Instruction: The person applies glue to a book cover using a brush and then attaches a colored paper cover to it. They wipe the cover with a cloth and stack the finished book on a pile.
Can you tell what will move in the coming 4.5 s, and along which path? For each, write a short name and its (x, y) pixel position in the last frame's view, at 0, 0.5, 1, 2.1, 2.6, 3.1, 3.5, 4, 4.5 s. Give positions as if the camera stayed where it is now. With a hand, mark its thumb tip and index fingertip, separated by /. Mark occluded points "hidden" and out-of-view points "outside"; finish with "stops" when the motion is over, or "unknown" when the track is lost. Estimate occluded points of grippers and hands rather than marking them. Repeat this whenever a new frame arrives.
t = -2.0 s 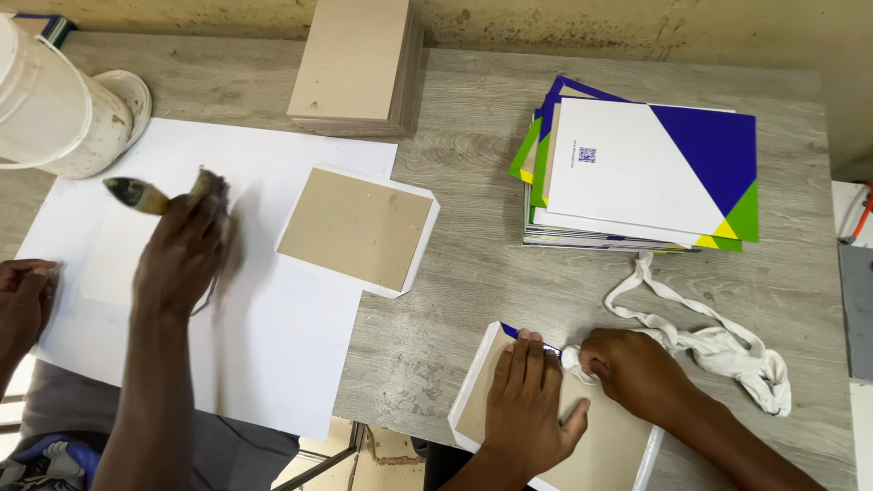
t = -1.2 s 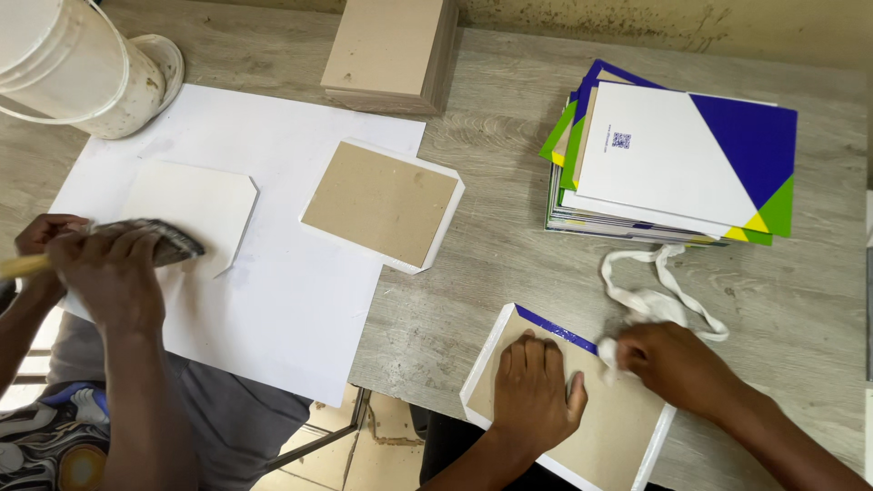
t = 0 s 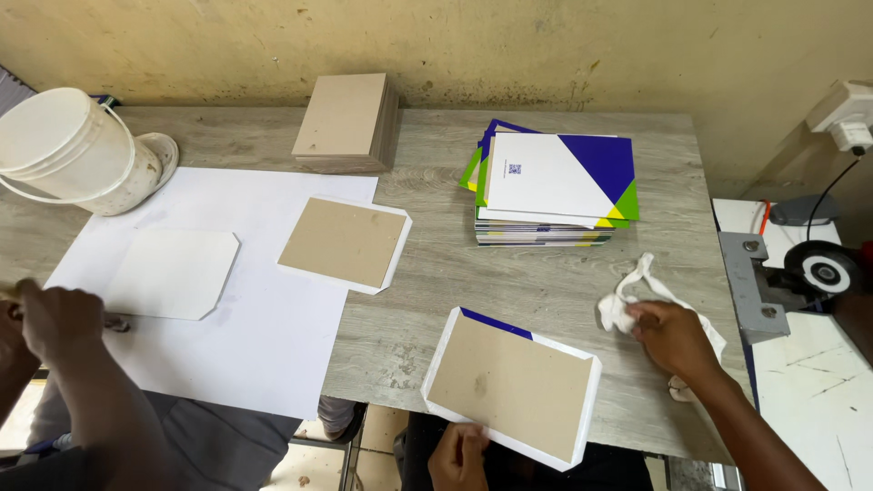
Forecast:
cardboard cover with printed paper wrap: (511, 386) (506, 408) (525, 417) (522, 378) (518, 369) (522, 379) (518, 371) stops
white cloth rag: (662, 316) (663, 327) (663, 327) (663, 312) (656, 331) (655, 328) (638, 323) (584, 297) (547, 285)
left hand: (474, 430)/(485, 431) (474, 424)/(475, 402) (493, 374)/(487, 370) (543, 363)/(552, 332) (538, 360)/(542, 337) (543, 362)/(538, 316) (537, 356)/(514, 319) (534, 351)/(497, 312) (513, 341)/(493, 333)
right hand: (640, 319)/(623, 315) (565, 384)/(570, 387) (545, 389)/(550, 366) (618, 325)/(622, 306) (593, 353)/(585, 360) (601, 352)/(603, 367) (579, 348)/(580, 359) (532, 342)/(528, 341) (500, 324)/(495, 324)

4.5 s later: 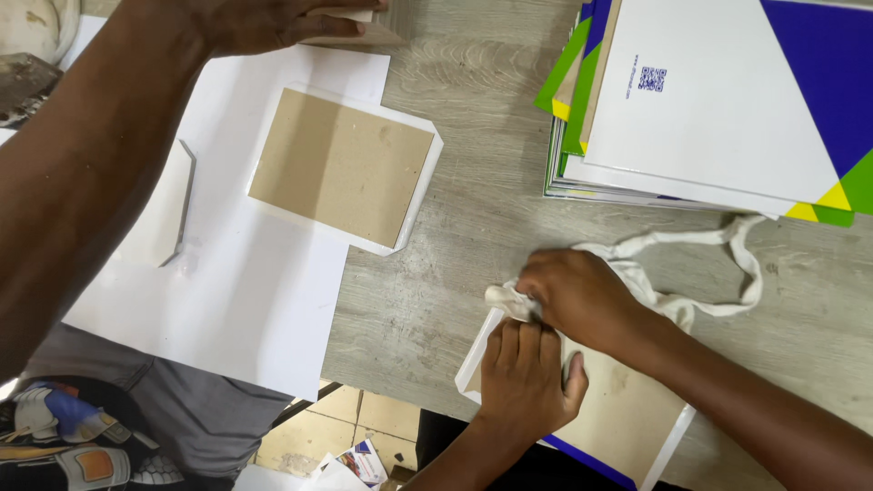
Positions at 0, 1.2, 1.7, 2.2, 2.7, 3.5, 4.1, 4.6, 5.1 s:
cardboard cover with printed paper wrap: (580, 396) (569, 394) (581, 429) outside outside outside outside outside outside
white cloth rag: (648, 284) (863, 369) stops
left hand: (578, 355)/(550, 337) (565, 439)/(580, 468) (546, 437)/(549, 459) outside outside outside outside outside outside
right hand: (554, 304)/(550, 308) (575, 317)/(574, 308) (530, 346)/(547, 355) outside outside outside outside (780, 468)/(755, 470) (758, 455)/(729, 472)

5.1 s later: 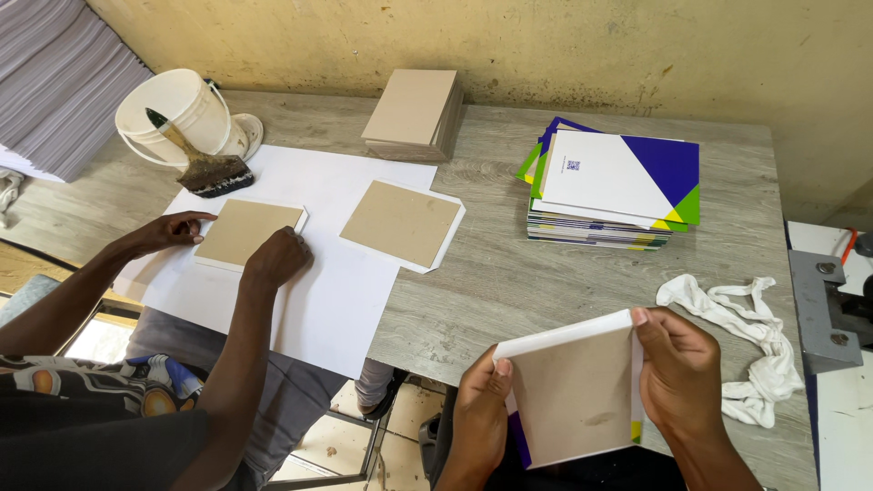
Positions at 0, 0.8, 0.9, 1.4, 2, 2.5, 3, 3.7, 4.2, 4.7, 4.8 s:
cardboard cover with printed paper wrap: (573, 390) (526, 428) (526, 430) (501, 453) (501, 448) (542, 388) (563, 401) (568, 382) (529, 381) (523, 387) (521, 378)
white cloth rag: (743, 338) (743, 338) (743, 338) (743, 338) (743, 338) (743, 338) (743, 338) (743, 338) (743, 338) (662, 292) (658, 283)
left hand: (507, 357)/(533, 348) (562, 390)/(553, 397) (566, 394)/(558, 399) (560, 396)/(550, 402) (542, 368)/(526, 388) (497, 315)/(477, 338) (520, 316)/(509, 336) (561, 334)/(559, 296) (548, 349)/(581, 323) (542, 356)/(561, 336) (536, 354)/(556, 339)
right hand: (636, 312)/(627, 332) (567, 388)/(573, 394) (580, 391)/(583, 397) (576, 396)/(575, 394) (555, 388)/(544, 375) (647, 349)/(622, 339) (620, 338)/(608, 349) (616, 356)/(597, 314) (619, 389)/(607, 364) (553, 321)/(554, 323) (574, 345)/(574, 348)

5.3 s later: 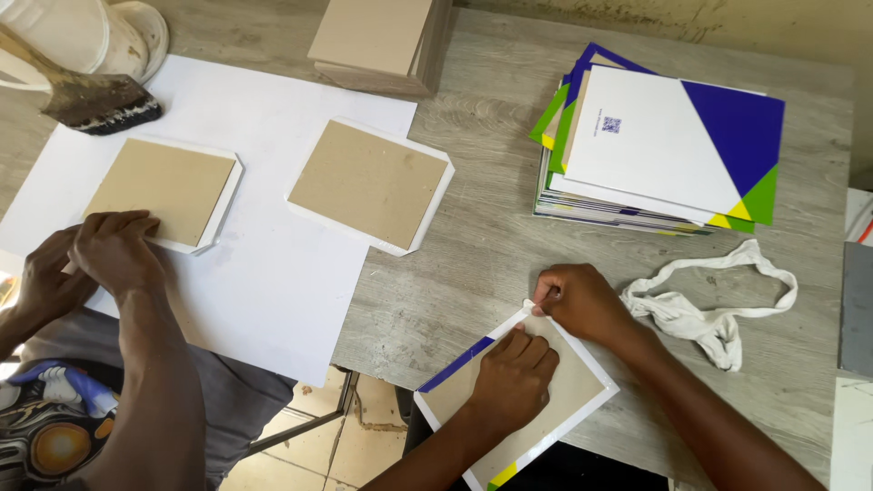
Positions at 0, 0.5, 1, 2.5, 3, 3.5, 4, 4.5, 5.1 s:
cardboard cover with printed paper wrap: (516, 398) (523, 401) (544, 414) outside outside outside outside outside outside
white cloth rag: (696, 314) (750, 337) (766, 344) stops
left hand: (528, 366)/(545, 367) (505, 390)/(513, 359) (475, 432)/(469, 433) (557, 463)/(540, 483) (404, 429)/(501, 445) outside outside outside (530, 459)/outside
right hand: (537, 311)/(540, 314) (659, 399)/(644, 375) (464, 425)/(458, 394) (549, 460)/(555, 470) (624, 425)/(610, 444) (587, 490)/(567, 443) outside outside outside/(544, 466)

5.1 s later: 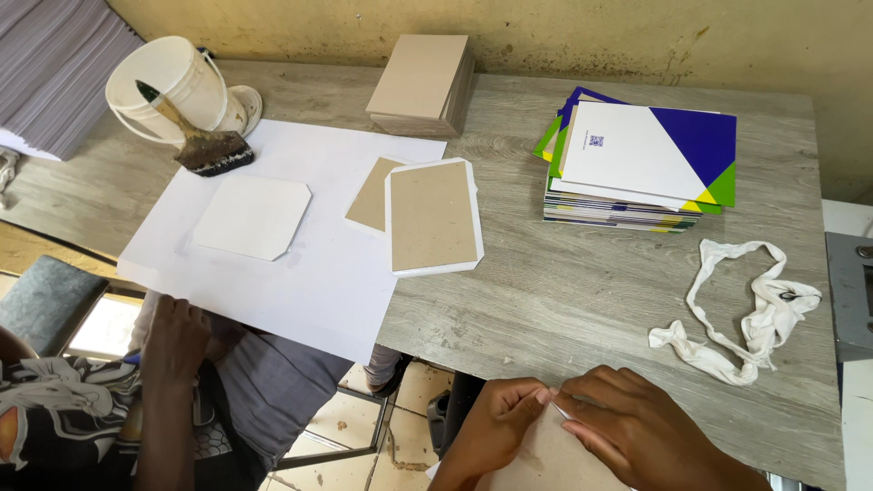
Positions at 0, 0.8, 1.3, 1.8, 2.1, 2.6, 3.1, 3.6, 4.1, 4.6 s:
cardboard cover with printed paper wrap: (546, 457) (556, 433) (567, 365) (561, 349) (555, 349) (541, 356) (535, 335) (534, 327) (531, 344) (538, 349)
white cloth rag: (753, 314) (753, 314) (753, 314) (753, 314) (753, 314) (763, 302) (693, 330) (652, 296) (639, 292) (721, 363)
left hand: (543, 390)/(545, 419) (510, 375)/(504, 401) (535, 295)/(542, 283) (574, 312)/(583, 279) (578, 327)/(593, 294) (558, 343)/(590, 319) (543, 340)/(563, 327) (543, 338)/(561, 323) (539, 338)/(561, 324) (500, 349)/(503, 327)
right hand: (568, 421)/(554, 392) (613, 397)/(613, 428) (619, 298)/(608, 290) (580, 324)/(598, 294) (576, 344)/(602, 318) (667, 344)/(665, 325) (625, 366)/(630, 375) (566, 314)/(574, 319) (552, 295)/(556, 298) (681, 395)/(668, 387)

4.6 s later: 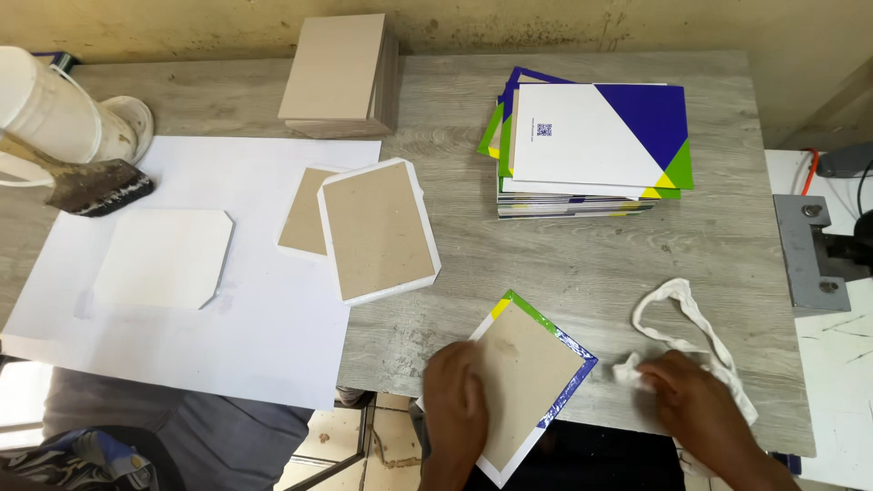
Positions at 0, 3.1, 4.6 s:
cardboard cover with printed paper wrap: (507, 387) (574, 148) (574, 148)
white cloth rag: (689, 355) (769, 341) (701, 345)
cardboard cover with white paper flaps: (318, 215) (510, 365) (534, 381)
left hand: (468, 378)/(468, 351) (428, 376)/(421, 362) (533, 354)/(555, 318)
right hand: (652, 384)/(639, 378) (574, 351)/(569, 292) (651, 425)/(678, 389)

